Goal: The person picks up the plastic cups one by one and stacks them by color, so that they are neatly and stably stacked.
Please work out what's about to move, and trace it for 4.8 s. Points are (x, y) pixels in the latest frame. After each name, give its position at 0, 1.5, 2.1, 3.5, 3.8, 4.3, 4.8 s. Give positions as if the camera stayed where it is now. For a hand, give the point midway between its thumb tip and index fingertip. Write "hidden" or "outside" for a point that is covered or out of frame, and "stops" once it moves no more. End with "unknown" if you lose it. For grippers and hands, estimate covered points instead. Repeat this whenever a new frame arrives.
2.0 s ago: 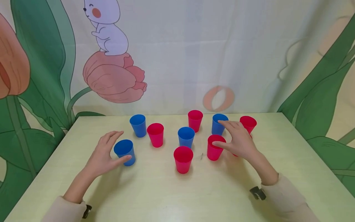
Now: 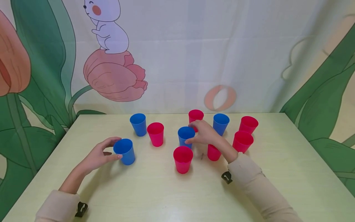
blue plastic cup: (186, 137) (184, 131) (179, 130) (159, 130) (153, 130) (146, 128) (138, 128)
right hand: (187, 131) (185, 125) (180, 124) (161, 123) (156, 123) (150, 121) (143, 121)

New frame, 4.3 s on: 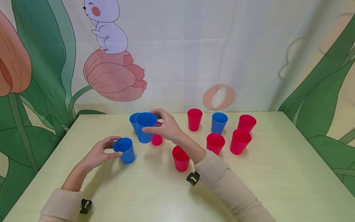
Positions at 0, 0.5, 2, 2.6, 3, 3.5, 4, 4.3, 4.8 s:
blue plastic cup: (146, 127) (137, 127) (122, 135) (123, 139) (123, 142) (123, 145) stops
right hand: (150, 120) (142, 120) (127, 128) (128, 131) (128, 134) (128, 137) (128, 139) (130, 137) (132, 138)

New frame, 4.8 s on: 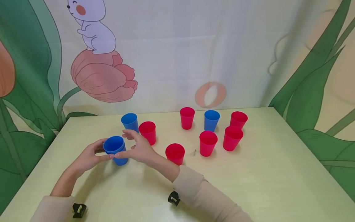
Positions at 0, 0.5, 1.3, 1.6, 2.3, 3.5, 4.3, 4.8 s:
right hand: (124, 139) (130, 138) (139, 136) (144, 135) (161, 132) (190, 123) (204, 113) (209, 111)

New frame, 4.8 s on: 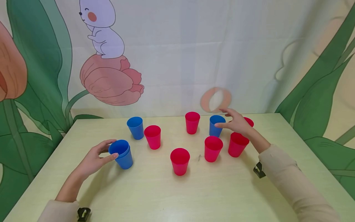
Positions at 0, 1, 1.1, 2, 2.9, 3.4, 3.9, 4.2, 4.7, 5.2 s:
blue plastic cup: (216, 126) (216, 126) (216, 126) (216, 125) (217, 124) (218, 122) (219, 120) (219, 119) (217, 116) (209, 115)
right hand: (214, 116) (216, 119) (216, 120) (215, 121) (216, 118) (215, 116) (218, 115) (218, 113) (216, 111) (210, 110)

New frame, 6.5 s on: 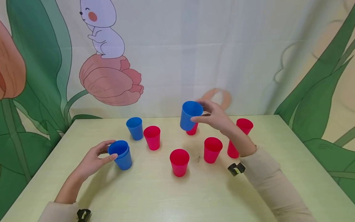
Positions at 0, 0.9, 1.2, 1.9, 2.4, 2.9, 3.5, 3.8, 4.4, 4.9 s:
blue plastic cup: (190, 115) (174, 121) (169, 124) (159, 128) (153, 129) (146, 131) (134, 129) (128, 128) (121, 132) (119, 137)
right hand: (192, 110) (177, 116) (172, 118) (162, 122) (156, 124) (149, 124) (138, 122) (133, 122) (128, 123) (125, 128)

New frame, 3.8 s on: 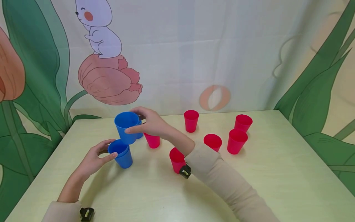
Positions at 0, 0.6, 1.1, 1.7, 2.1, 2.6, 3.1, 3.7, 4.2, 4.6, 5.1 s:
blue plastic cup: (127, 127) (121, 130) (119, 135) (117, 141) (117, 145) stops
right hand: (132, 120) (127, 122) (125, 127) (123, 134) (122, 138) (123, 140) (128, 132) (134, 120) (138, 116) (136, 116) (136, 119)

